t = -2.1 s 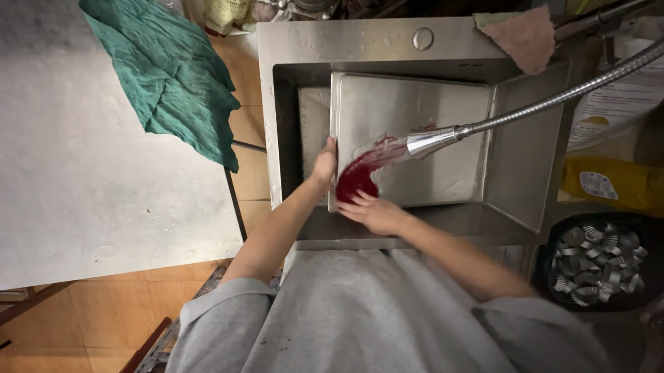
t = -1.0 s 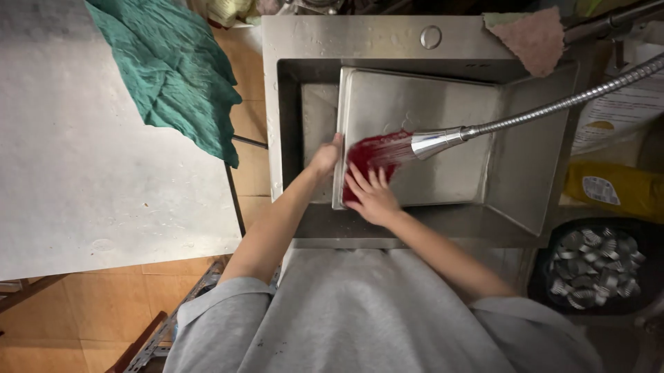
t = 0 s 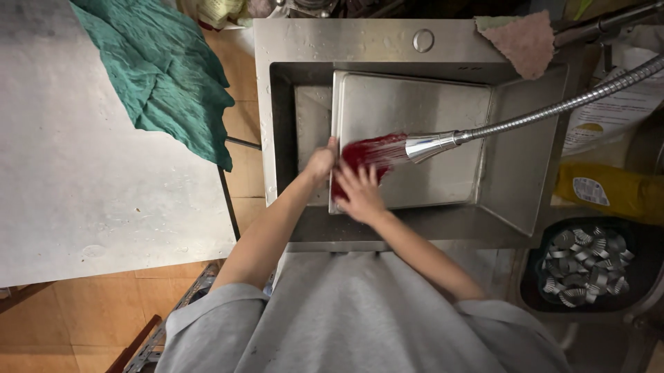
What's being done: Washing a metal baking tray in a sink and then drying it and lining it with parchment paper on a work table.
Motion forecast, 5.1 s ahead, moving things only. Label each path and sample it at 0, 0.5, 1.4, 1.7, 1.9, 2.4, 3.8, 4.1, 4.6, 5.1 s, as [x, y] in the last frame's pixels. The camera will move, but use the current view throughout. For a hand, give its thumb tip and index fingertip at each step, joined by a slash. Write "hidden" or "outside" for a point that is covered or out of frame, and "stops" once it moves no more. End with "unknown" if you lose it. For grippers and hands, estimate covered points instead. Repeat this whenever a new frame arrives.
metal baking tray: [409, 143] [405, 155] [367, 167] [346, 192] [356, 199] [315, 252] [339, 231] [340, 208] [242, 230] [22, 227]
red mesh scrubber: [365, 162] [367, 120] [404, 182] [399, 172] stops
left hand: [332, 136]/[340, 154] [325, 150]/[339, 151] [319, 188]/[317, 202] [300, 272]/[308, 274] [337, 329]/[333, 332] outside outside outside/[334, 372] outside [19, 345]/[17, 322]
right hand: [333, 201]/[333, 169] [327, 141]/[329, 114] [420, 173]/[426, 151] [438, 175]/[444, 158] [455, 166]/[451, 157] [513, 157]/[509, 156] [489, 181]/[484, 180] [477, 183]/[470, 180] [438, 188]/[431, 183] [385, 202]/[384, 195]

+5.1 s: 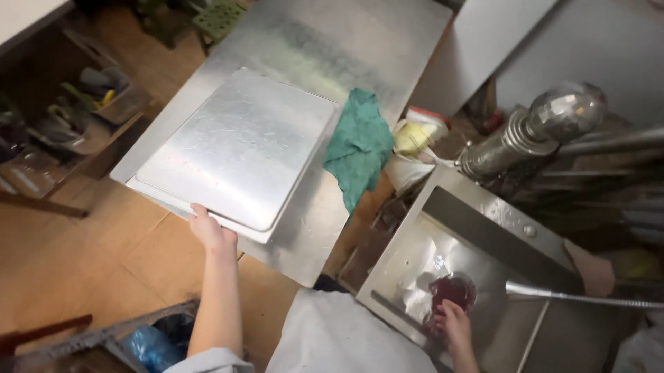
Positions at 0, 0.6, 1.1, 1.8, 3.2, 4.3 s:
metal baking tray: [239, 150] [253, 129] stops
large green cloth: [358, 145] [358, 145] [358, 145] [358, 145] [123, 139] [252, 175]
left hand: [191, 204]/[200, 191] [211, 179]/[196, 177] [451, 293]/[452, 266] [250, 281]/[235, 268] [130, 114]/[150, 125] [235, 75]/[239, 58]
right hand: [446, 304]/[442, 300] [461, 321]/[461, 321] [462, 322]/[475, 304] [348, 260]/[344, 244] [139, 112]/[152, 112] [261, 168]/[266, 173]

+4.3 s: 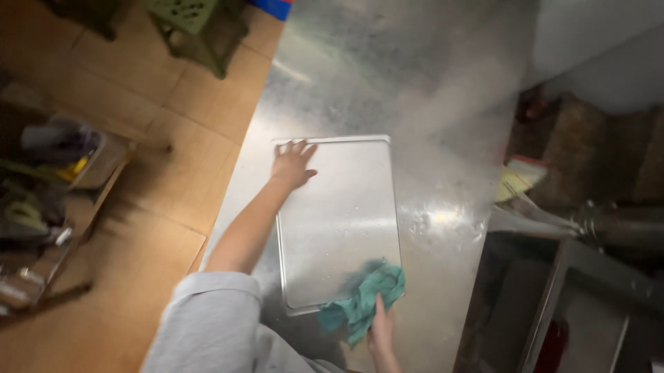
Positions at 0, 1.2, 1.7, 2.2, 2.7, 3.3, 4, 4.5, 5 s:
metal baking tray: [337, 223] [258, 273] [280, 280] [275, 287] [275, 256] [287, 267] [273, 265] [240, 262] [252, 284]
large green cloth: [365, 298] [293, 284] [294, 221] [371, 206] [207, 268] [234, 298] [257, 245] [340, 219] [349, 332]
left hand: [316, 172]/[315, 144] [155, 269]/[166, 266] [188, 292]/[200, 297] [186, 300]/[199, 307] [181, 276]/[205, 268] [186, 271]/[218, 276] [169, 280]/[196, 269] [134, 282]/[157, 279] [143, 272]/[158, 279]
right hand: [380, 294]/[376, 287] [278, 314]/[285, 289] [257, 248]/[265, 233] [347, 221]/[364, 211] [172, 348]/[168, 320] [178, 359]/[188, 333] [233, 298]/[240, 272] [328, 245]/[335, 228] [333, 348]/[344, 335]

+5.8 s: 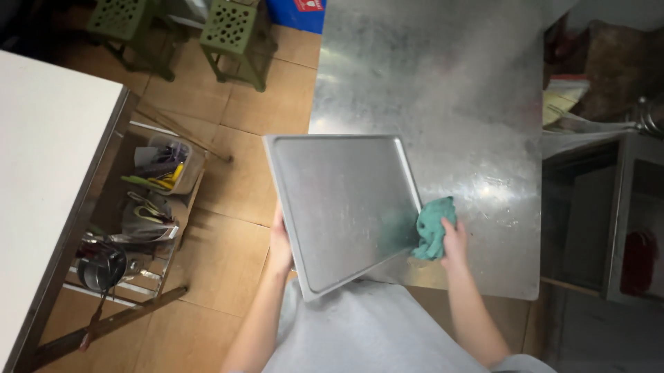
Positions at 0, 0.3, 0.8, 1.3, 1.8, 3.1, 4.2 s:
metal baking tray: [348, 207] [358, 201] [355, 189] [364, 188] [362, 186] [379, 196] [363, 227]
large green cloth: [435, 226] [318, 201] [316, 207] [403, 205] [318, 182] [318, 165] [379, 208]
left hand: [291, 224]/[283, 192] [296, 216]/[297, 204] [279, 199]/[287, 198] [297, 203]/[302, 214] [309, 207]/[304, 210] [313, 208]/[305, 204] [302, 219]/[293, 212]
right hand: [444, 218]/[445, 213] [319, 222]/[314, 208] [308, 243]/[307, 224] [389, 230]/[397, 215] [320, 207]/[317, 188] [317, 193]/[314, 179] [376, 218]/[388, 204]

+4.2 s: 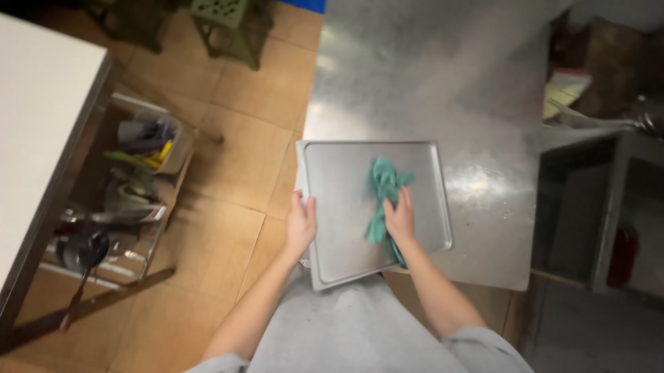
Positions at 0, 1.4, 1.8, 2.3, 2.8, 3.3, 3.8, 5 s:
metal baking tray: [373, 209] [359, 207] [357, 199] [363, 200] [338, 217] [336, 214] [345, 225] [159, 262]
large green cloth: [387, 192] [374, 153] [384, 134] [373, 157] [398, 195] [416, 201] [396, 153] hidden
left hand: [311, 199]/[302, 192] [292, 204]/[292, 203] [294, 205]/[292, 205] [300, 211]/[297, 211] [280, 218]/[273, 220] [281, 227]/[279, 232] [281, 227]/[277, 227] [26, 366]/[39, 360]
right hand: [384, 202]/[396, 188] [377, 161]/[380, 145] [380, 138]/[380, 133] [381, 165]/[383, 159] [402, 196]/[408, 194] [412, 204]/[413, 192] [399, 165]/[400, 148] [234, 186]/[241, 181]

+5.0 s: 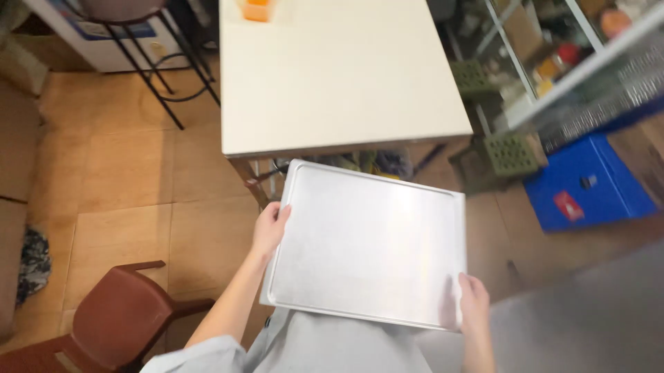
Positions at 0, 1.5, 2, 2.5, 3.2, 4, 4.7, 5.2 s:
metal baking tray: [368, 245] [332, 85] stops
white parchment paper sheet: hidden outside outside outside outside outside outside [264, 8]
left hand: [289, 208]/[288, 210] [160, 143]/[158, 146] [126, 178]/[125, 182] unknown

